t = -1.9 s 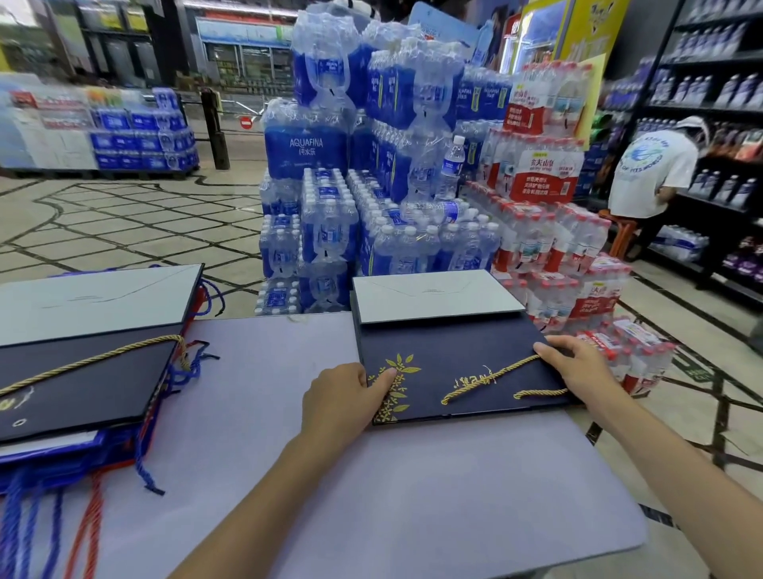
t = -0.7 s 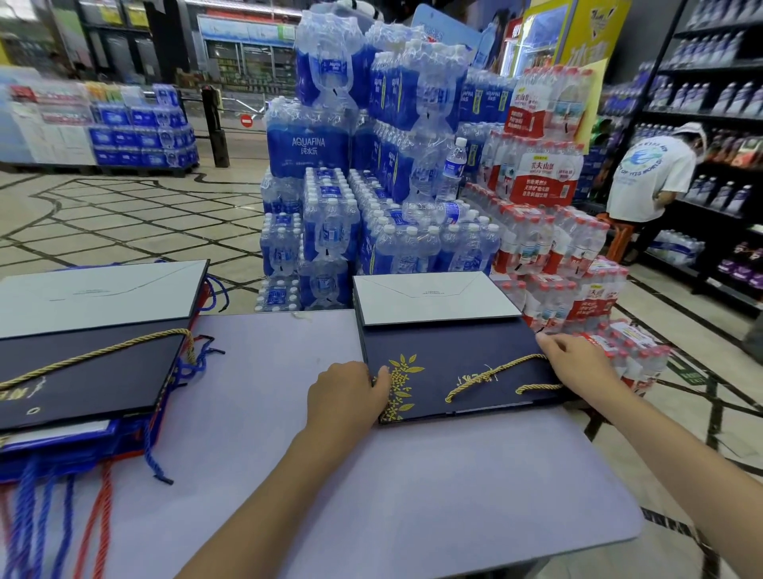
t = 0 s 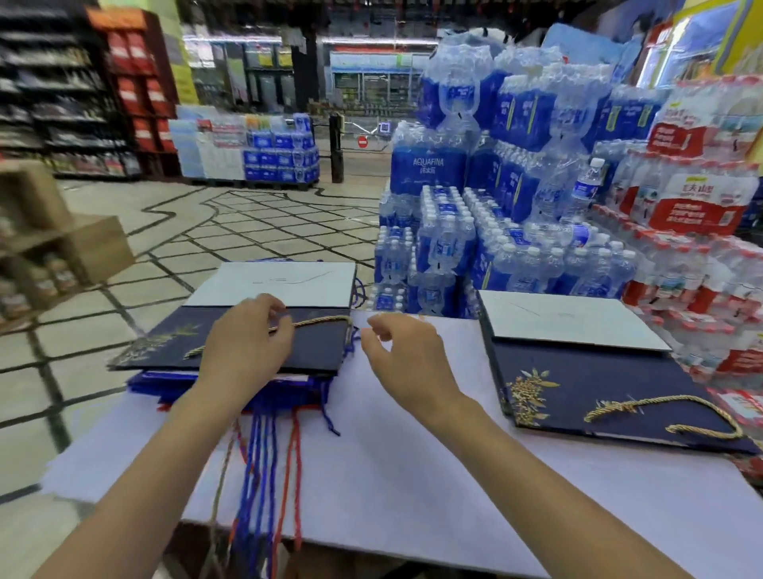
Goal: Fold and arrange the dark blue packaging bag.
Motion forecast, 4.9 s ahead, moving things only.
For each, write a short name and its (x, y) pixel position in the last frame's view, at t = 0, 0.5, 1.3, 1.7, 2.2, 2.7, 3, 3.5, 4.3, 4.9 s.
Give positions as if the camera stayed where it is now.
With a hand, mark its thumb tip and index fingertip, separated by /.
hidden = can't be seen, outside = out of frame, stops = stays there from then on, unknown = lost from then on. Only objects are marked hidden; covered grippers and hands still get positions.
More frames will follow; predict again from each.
dark blue paper gift bag with gold rope handles: (262, 310) (267, 318) (455, 294) (467, 364) (463, 367) stops
left hand: (286, 316)/(282, 309) (162, 336)/(135, 363) (370, 323)/(351, 320) (387, 422)/(382, 417) (436, 401)/(439, 396) (513, 370)/(516, 347) (489, 377)/(497, 354) (479, 361)/(458, 376) (476, 384)/(493, 371) (499, 388)/(501, 384)
right hand: (367, 324)/(367, 331) (304, 348)/(333, 351) (546, 335)/(543, 314) (558, 419)/(581, 427) (588, 404)/(586, 409) (537, 363)/(537, 365) (504, 367)/(506, 370) (510, 374)/(507, 373) (510, 386)/(514, 386) (509, 387)/(510, 387)

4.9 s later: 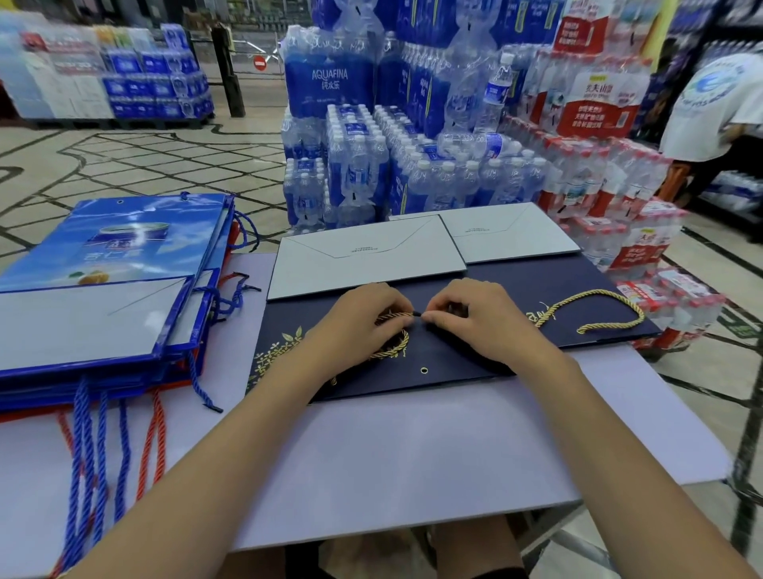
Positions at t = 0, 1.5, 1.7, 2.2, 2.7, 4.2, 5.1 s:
left hand: (411, 316)/(413, 312) (410, 350)/(413, 353) (409, 346)/(414, 349) (412, 348)/(416, 353) (420, 348)/(421, 355) (401, 349)/(427, 349) (402, 325)/(399, 339)
right hand: (422, 313)/(423, 313) (442, 375)/(427, 344) (443, 372)/(436, 349) (441, 372)/(437, 351) (443, 349)/(445, 347) (438, 352)/(443, 360) (429, 366)/(443, 355)

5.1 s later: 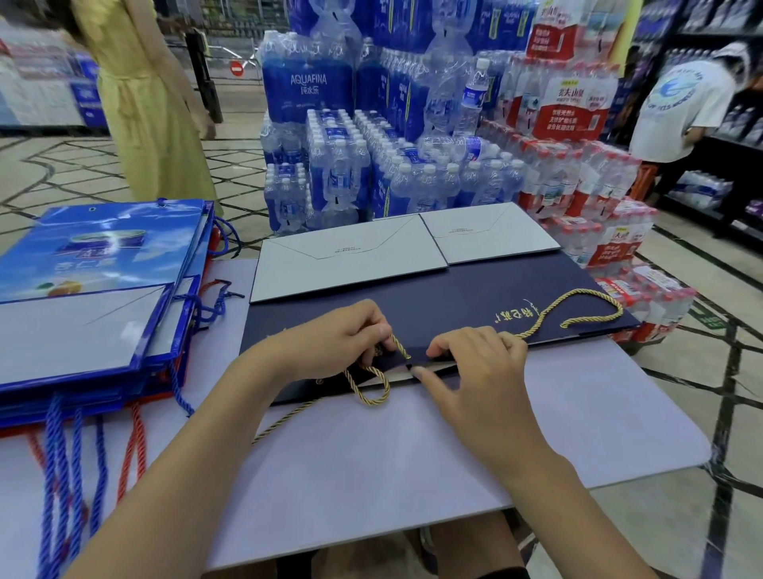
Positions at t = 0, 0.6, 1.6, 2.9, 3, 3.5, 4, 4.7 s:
dark blue paper gift bag with gold rope handles: (358, 297) (358, 298) (353, 293) (269, 139) (282, 150) (354, 239) (334, 254) (330, 257)
left hand: (390, 326)/(387, 341) (318, 246)/(318, 234) (345, 297)/(338, 277) (221, 143)/(222, 131) (250, 141)/(244, 134) (282, 264)/(271, 279) (291, 293)/(263, 278) (381, 302)/(361, 311)
right hand: (418, 367)/(432, 355) (423, 371)/(421, 365) (434, 291)/(457, 309) (362, 245)/(352, 249) (378, 245)/(367, 232) (451, 261)/(437, 241) (411, 268)/(423, 259) (407, 276)/(394, 268)

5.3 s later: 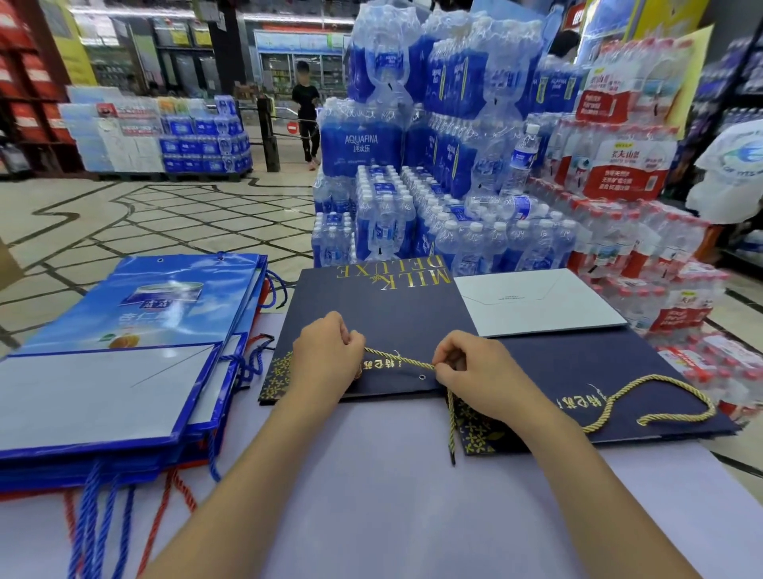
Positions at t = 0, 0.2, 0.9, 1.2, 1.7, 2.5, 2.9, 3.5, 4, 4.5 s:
left hand: (349, 329)/(341, 342) (349, 339)/(356, 325) (359, 343)/(353, 346) (397, 363)/(418, 346) (417, 362)/(419, 357) (405, 361)/(415, 364) (402, 359)/(417, 365) (396, 349)/(409, 355) (405, 351)/(415, 359) (402, 349)/(415, 353)
right hand: (437, 367)/(434, 367) (436, 354)/(438, 356) (440, 354)/(440, 356) (436, 356)/(446, 362) (432, 360)/(433, 363) (431, 382)/(435, 360) stops

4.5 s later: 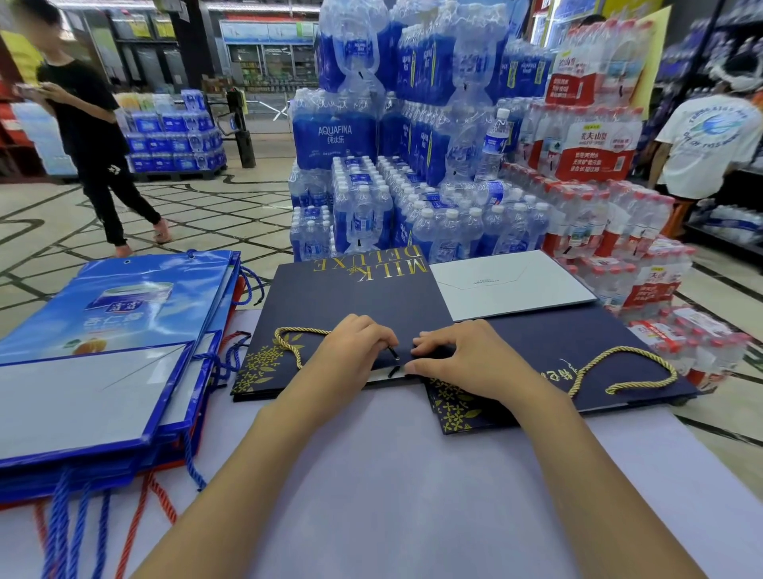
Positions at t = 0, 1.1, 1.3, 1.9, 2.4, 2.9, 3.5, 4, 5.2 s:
left hand: (379, 337)/(392, 340) (366, 348)/(387, 347) (372, 342)/(389, 343) (368, 351)/(391, 349) (386, 341)/(392, 342) (376, 336)/(390, 330) (372, 348)/(391, 339) (377, 341)/(396, 332) (377, 347)/(398, 344)
right hand: (405, 371)/(409, 356) (404, 373)/(407, 359) (403, 373)/(407, 358) (402, 373)/(407, 359) (401, 359)/(408, 355) (404, 327)/(421, 332) (404, 347)/(416, 357) (408, 355)/(418, 366) (402, 349)/(409, 356)

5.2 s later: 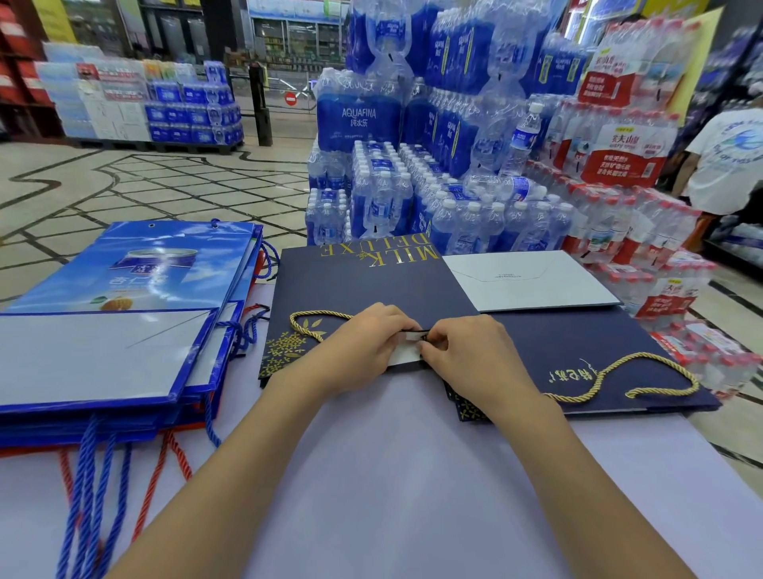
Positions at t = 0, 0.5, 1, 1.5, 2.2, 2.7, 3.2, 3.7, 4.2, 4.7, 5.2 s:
dark blue paper gift bag with gold rope handles: (362, 298) (362, 299) (358, 299) (359, 300) (358, 300) (361, 304) (359, 301) (370, 297) (388, 219) (534, 268) (548, 281)
left hand: (398, 331)/(418, 330) (394, 329)/(417, 330) (393, 334)/(412, 335) (402, 343)/(415, 337) (391, 315)/(392, 329) (355, 280)/(373, 272) (359, 307)/(324, 304) (327, 303)/(299, 296) (326, 244)/(272, 233) (453, 313)/(426, 267) (424, 313)/(449, 276)
right hand: (423, 335)/(429, 342) (428, 345)/(430, 353) (423, 344)/(429, 355) (422, 346)/(421, 343) (421, 347)/(427, 353) (400, 339)/(432, 352) (423, 320)/(469, 316) (456, 302)/(465, 297) (502, 259)/(515, 239) (666, 290)/(677, 273) (689, 313)/(685, 297)

